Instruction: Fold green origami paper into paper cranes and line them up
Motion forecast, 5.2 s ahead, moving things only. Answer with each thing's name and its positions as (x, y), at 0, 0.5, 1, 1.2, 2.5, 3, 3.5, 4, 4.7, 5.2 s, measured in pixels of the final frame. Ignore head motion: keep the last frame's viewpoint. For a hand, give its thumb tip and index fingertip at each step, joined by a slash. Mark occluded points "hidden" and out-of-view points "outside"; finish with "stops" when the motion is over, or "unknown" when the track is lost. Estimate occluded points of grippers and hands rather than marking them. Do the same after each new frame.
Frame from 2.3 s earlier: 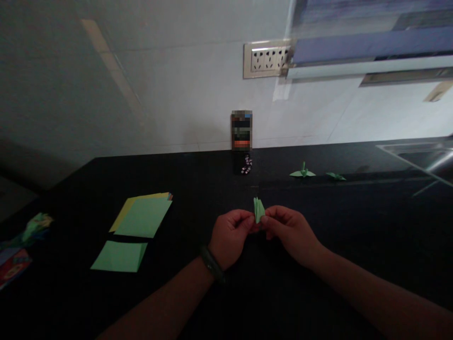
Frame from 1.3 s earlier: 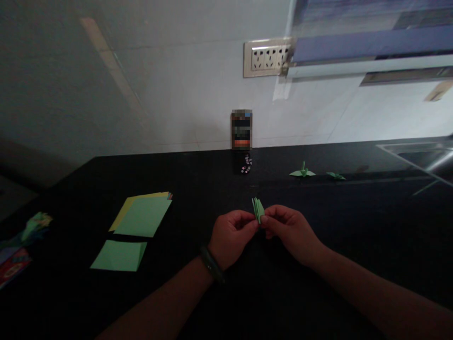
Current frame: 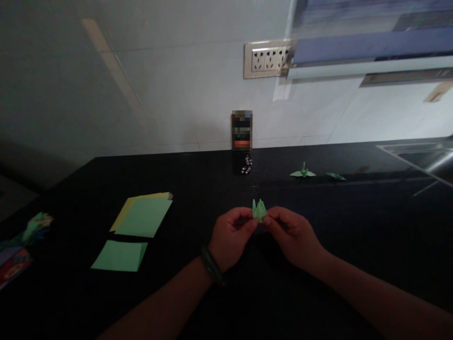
green origami crane: (259, 212) (260, 214) (257, 213) (257, 213) (270, 224) (262, 221) (256, 214) (256, 216) (258, 223) (258, 223)
left hand: (259, 221)/(260, 219) (255, 223)/(259, 227) (258, 219)/(259, 215) (259, 221)/(258, 217) (270, 237)/(267, 243) (268, 233)/(265, 235) (261, 221)/(260, 226) (257, 216)/(260, 225) (262, 218)/(260, 225) (261, 220)/(261, 226)
right hand: (264, 220)/(261, 226) (265, 219)/(258, 224) (263, 222)/(261, 228) (263, 222)/(262, 229) (258, 230)/(263, 241) (261, 225)/(261, 232) (257, 227)/(259, 225) (261, 219)/(260, 224) (262, 225)/(262, 227) (262, 224)/(265, 224)

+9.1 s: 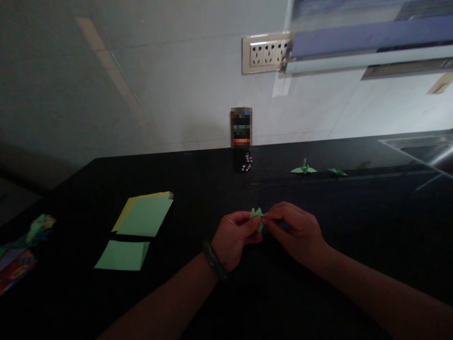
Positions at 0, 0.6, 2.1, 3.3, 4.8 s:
left hand: (264, 219)/(262, 222) (260, 215)/(259, 220) (258, 213)/(257, 215) (262, 217)/(259, 220) (261, 217)/(253, 209)
right hand: (267, 220)/(265, 224) (267, 223)/(261, 225) (265, 217)/(264, 225) (268, 224)/(270, 232) (271, 202)/(269, 219)

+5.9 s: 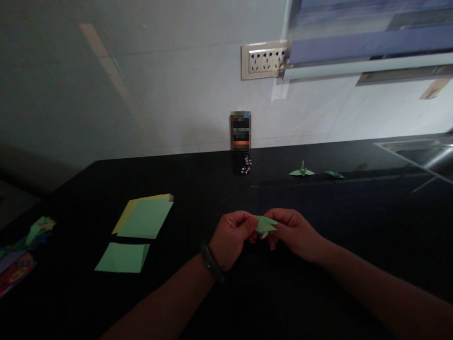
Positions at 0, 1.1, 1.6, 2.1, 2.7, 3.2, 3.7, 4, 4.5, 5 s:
green origami crane: (264, 226) (260, 217) (261, 221) (260, 223) (261, 222) (259, 220) (261, 212) (271, 205) (260, 223) (259, 214)
left hand: (262, 217)/(259, 229) (255, 214)/(259, 214) (259, 220)/(260, 216) (258, 219)/(257, 226) (260, 222)/(257, 228) (258, 219)/(259, 224) (256, 223)/(267, 217) (250, 221)/(258, 209) (256, 219)/(259, 226) (252, 219)/(256, 223)
right hand: (261, 228)/(263, 234) (266, 219)/(265, 227) (266, 223)/(267, 231) (266, 223)/(264, 229) (262, 220)/(265, 230) (262, 218)/(271, 230) (271, 209)/(273, 222) (275, 210)/(276, 219) (262, 220)/(268, 230) (266, 212)/(267, 225)

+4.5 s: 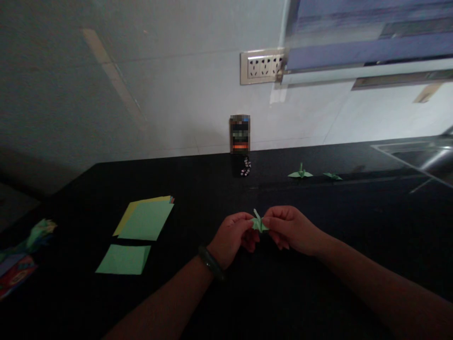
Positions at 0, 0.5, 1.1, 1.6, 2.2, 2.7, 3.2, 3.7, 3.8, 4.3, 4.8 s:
green origami crane: (259, 224) (259, 216) (258, 213) (259, 214) (261, 223) (260, 229) (260, 219) (259, 217) (259, 217) (261, 216) (263, 218)
right hand: (261, 221)/(267, 231) (265, 213)/(266, 226) (267, 212)/(265, 220) (268, 212)/(266, 220) (262, 219)/(265, 229) (259, 223)/(265, 234) (265, 219)/(266, 229) (269, 219)/(263, 222) (270, 218)/(263, 221) (272, 217)/(267, 221) (273, 215)/(269, 219)

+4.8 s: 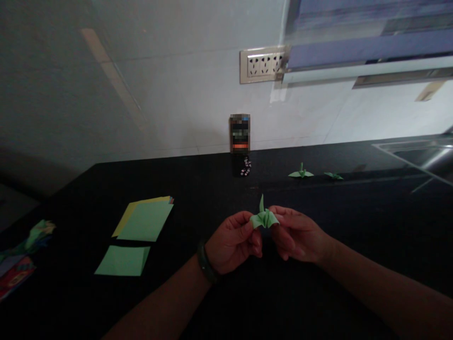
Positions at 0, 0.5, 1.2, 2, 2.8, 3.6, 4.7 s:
green origami crane: (264, 218) (265, 229) (266, 228) (261, 226) stops
left hand: (253, 223)/(256, 225) (260, 224)/(262, 236) (263, 228)/(262, 233) (257, 221)/(254, 215) (258, 223)/(253, 216) (260, 224)/(258, 221) (260, 227)/(261, 227)
right hand: (274, 216)/(270, 220) (270, 225)/(269, 231) (270, 224)/(269, 230) (264, 221)/(263, 226) stops

